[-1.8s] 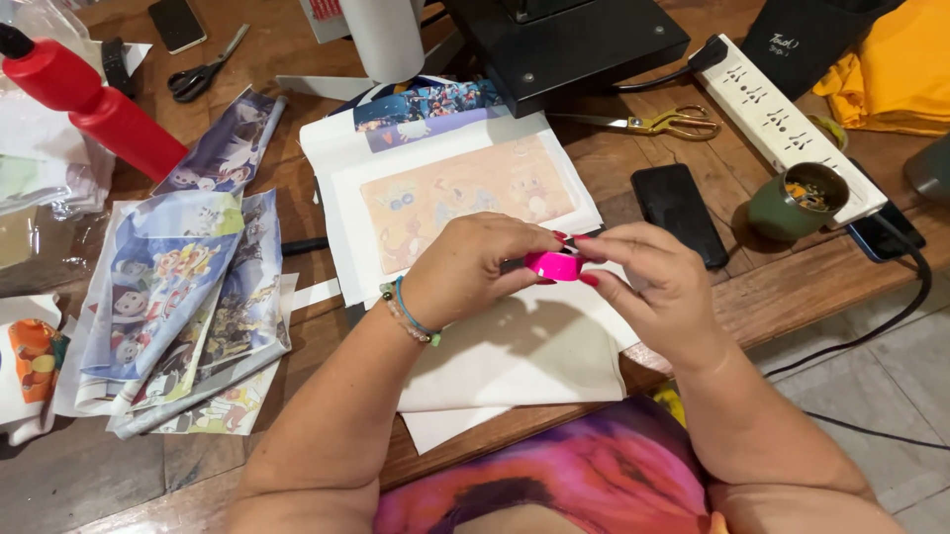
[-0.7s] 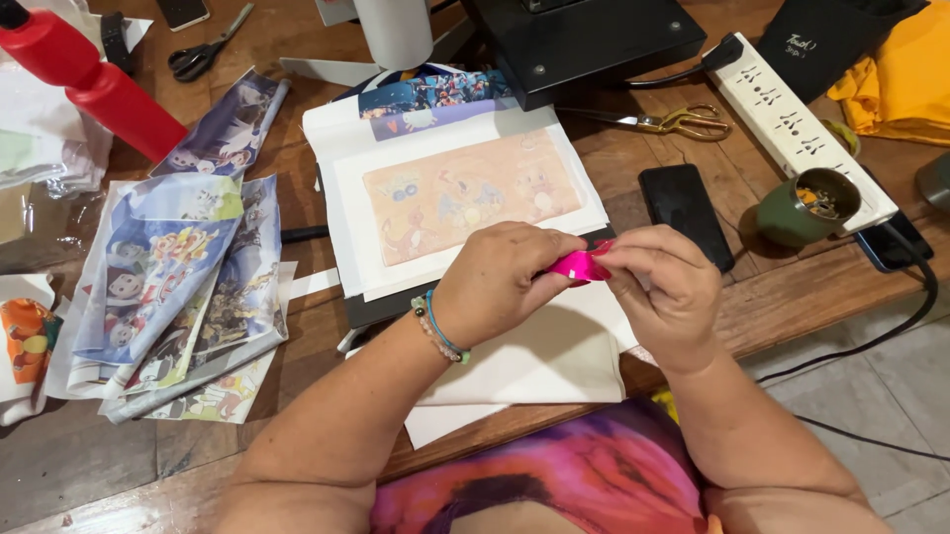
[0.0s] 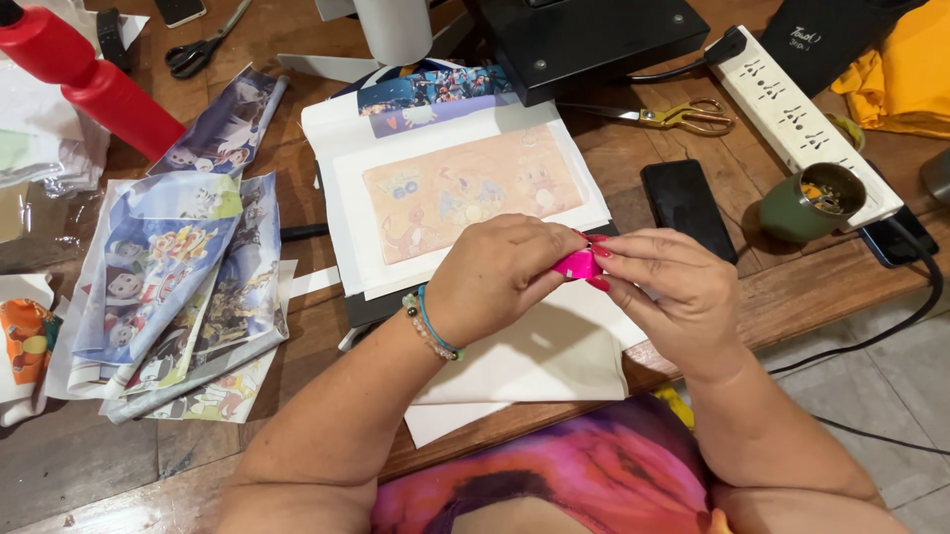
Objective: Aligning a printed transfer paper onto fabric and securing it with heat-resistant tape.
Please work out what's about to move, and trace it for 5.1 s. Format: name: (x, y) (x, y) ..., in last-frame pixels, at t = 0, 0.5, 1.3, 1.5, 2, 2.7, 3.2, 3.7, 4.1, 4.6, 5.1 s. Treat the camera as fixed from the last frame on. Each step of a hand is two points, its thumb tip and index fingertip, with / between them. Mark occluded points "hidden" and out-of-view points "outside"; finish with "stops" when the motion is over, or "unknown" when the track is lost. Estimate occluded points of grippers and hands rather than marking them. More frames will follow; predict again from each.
pink tape roll: (577, 264) (585, 254) (589, 260) (590, 263) (589, 270) (412, 384) (273, 414) (273, 414) (273, 414) hidden hidden
small pink tape piece: hidden hidden hidden hidden hidden (613, 252) (526, 334) (522, 334) (555, 314) (589, 146) (587, 165)
left hand: (575, 270)/(587, 247) (589, 279)/(576, 262) (592, 289)/(587, 273) (592, 294)/(587, 276) (595, 302)/(585, 285) (427, 401)/(423, 395) (465, 363)/(479, 368) (510, 334)/(507, 343) (549, 309)/(542, 316) (565, 203)/(561, 209) (560, 200)/(566, 199)
right hand: (592, 276)/(594, 264) (589, 281)/(610, 236) (602, 274)/(607, 260) (619, 261)/(615, 255) (625, 269)/(614, 267) (625, 260)/(621, 252) (547, 331)/(542, 335) (544, 319)/(530, 310) (566, 310)/(569, 313) (596, 183)/(598, 154) (595, 162)/(594, 168)

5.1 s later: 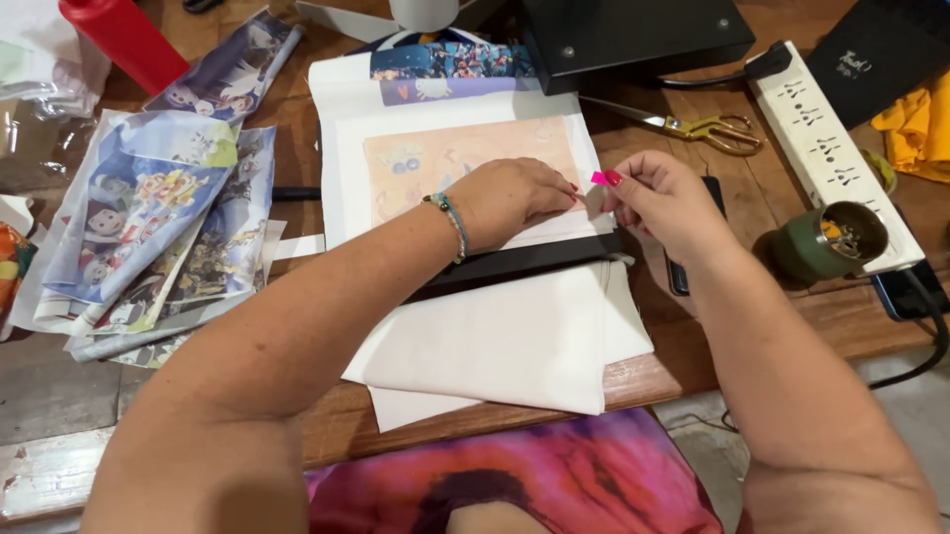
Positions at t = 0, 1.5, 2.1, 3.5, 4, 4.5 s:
small pink tape piece: (601, 177) (572, 209) (573, 211) (571, 211) (566, 218) (566, 218)
left hand: (568, 209)/(574, 208) (550, 217)/(559, 202) (550, 224)/(573, 217) (527, 213)/(574, 206) (448, 177)/(497, 137) (263, 421)/(228, 359)
right hand: (610, 175)/(609, 180) (575, 217)/(595, 208) (628, 159)/(624, 162) (611, 246)/(577, 220) (623, 248)/(583, 230) (416, 419)/(385, 407)

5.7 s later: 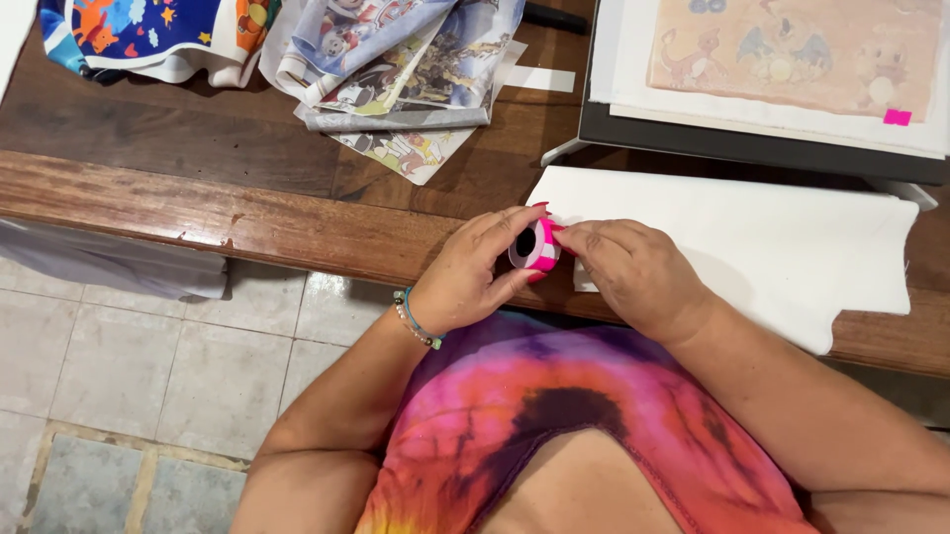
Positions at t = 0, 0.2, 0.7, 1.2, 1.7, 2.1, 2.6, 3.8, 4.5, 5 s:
pink tape roll: (534, 245) (534, 246) (535, 244) (537, 246) (504, 247) (455, 216) stops
small pink tape piece: hidden hidden hidden hidden (567, 238) (570, 249) (589, 261) outside (728, 9) (727, 9)
left hand: (542, 270)/(548, 207) (542, 270)/(549, 207) (541, 270)/(551, 207) (544, 275)/(550, 209) (512, 275)/(523, 213) (555, 243)/(562, 266) (575, 257)/(574, 263) (650, 53)/(671, 54) (674, 73)/(683, 49) (671, 70)/(681, 68)
right hand: (572, 239)/(559, 229) (572, 243)/(562, 237) (577, 243)/(557, 229) (567, 248)/(564, 238) (589, 242)/(583, 236) (591, 260)/(584, 255) (599, 258)/(595, 246) (761, 78)/(750, 8) (747, 85)/(733, 21) (767, 84)/(736, 19)

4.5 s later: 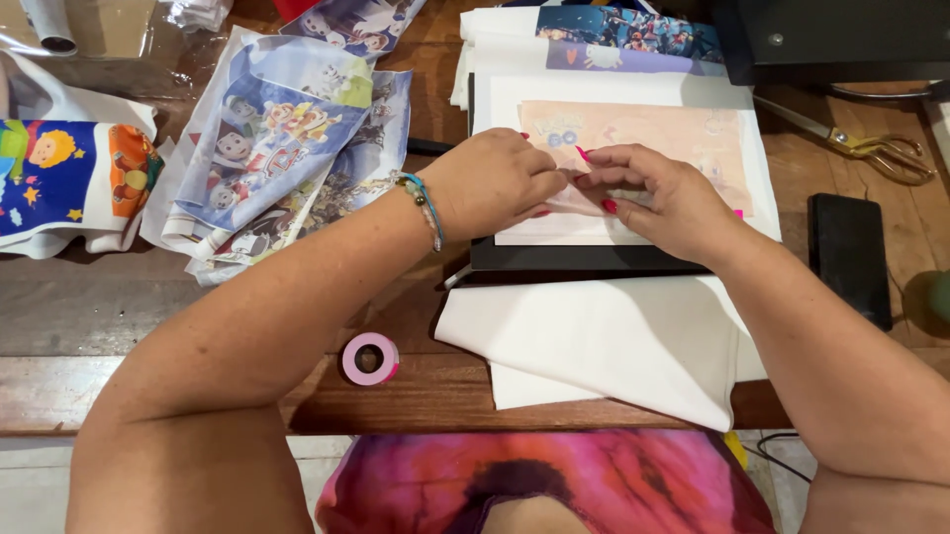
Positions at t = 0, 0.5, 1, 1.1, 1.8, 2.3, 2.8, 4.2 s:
small pink tape piece: (582, 151) (582, 151) (588, 166) (588, 175) (542, 216) (537, 219) (545, 217) hidden
left hand: (551, 203)/(554, 182) (547, 201)/(555, 199) (528, 206)/(530, 205) (527, 207)/(534, 205) (504, 227)/(541, 206) (503, 230)/(538, 206) (504, 230)/(535, 208) (539, 284)/(561, 218)
right hand: (613, 210)/(588, 162) (628, 208)/(590, 160) (614, 206)/(595, 168) (599, 195)/(592, 172) (557, 216)/(563, 213) (554, 215)/(567, 212) (570, 215)/(564, 195) (719, 293)/(751, 218)

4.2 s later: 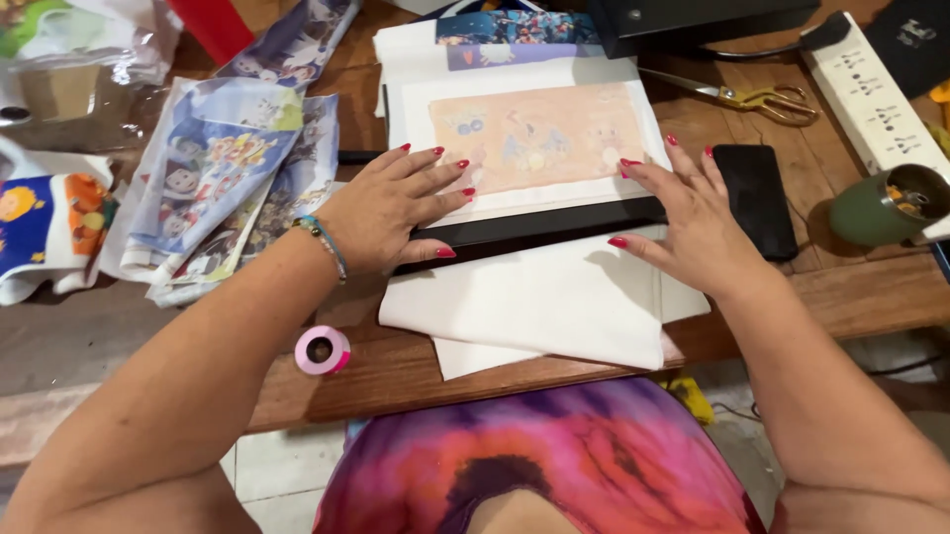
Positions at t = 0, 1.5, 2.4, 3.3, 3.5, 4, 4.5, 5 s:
pink tape roll: (322, 350) (322, 350) (411, 364) (415, 369) (416, 371) (418, 374) stops
left hand: (454, 257)/(467, 197) (351, 327)/(342, 279) (423, 393)/(388, 354) (418, 398)/(402, 357) (413, 401)/(403, 364) (412, 400)/(403, 369) (416, 402)/(402, 372) (429, 395)/(399, 372)

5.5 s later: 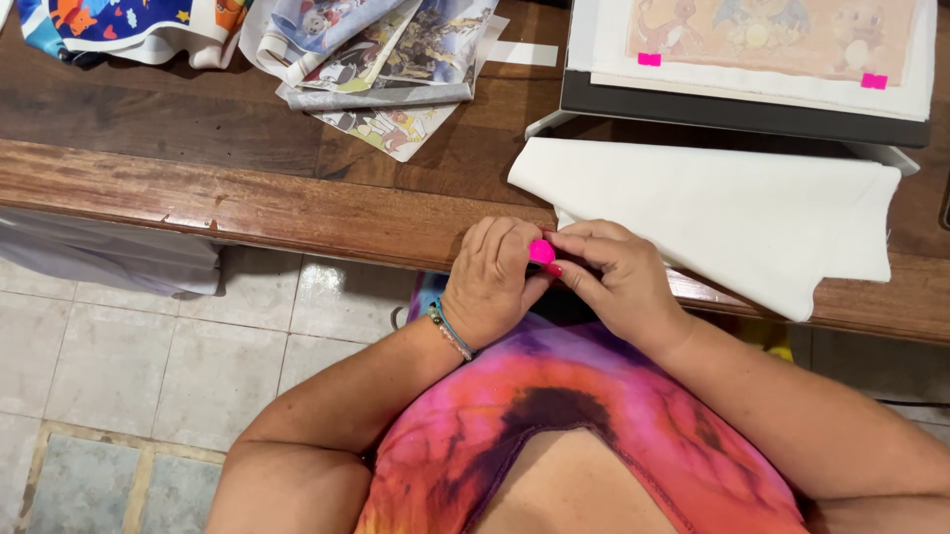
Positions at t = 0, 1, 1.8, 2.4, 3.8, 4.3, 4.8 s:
pink tape roll: (540, 254) (537, 256) (538, 259) (537, 257) (538, 257) (437, 215) (313, 132)
small pink tape piece: hidden hidden hidden hidden (554, 258) (628, 204) outside
left hand: (550, 267)/(537, 240) (555, 267)/(535, 241) (556, 269)/(539, 244) (556, 268)/(538, 241) (554, 267)/(537, 240) (453, 224)/(441, 188) (522, 50)/(529, 12)
right hand: (552, 261)/(546, 232) (557, 254)/(560, 241) (563, 253)/(566, 243) (561, 254)/(564, 248) (555, 255)/(567, 249) (641, 195)/(652, 189) outside

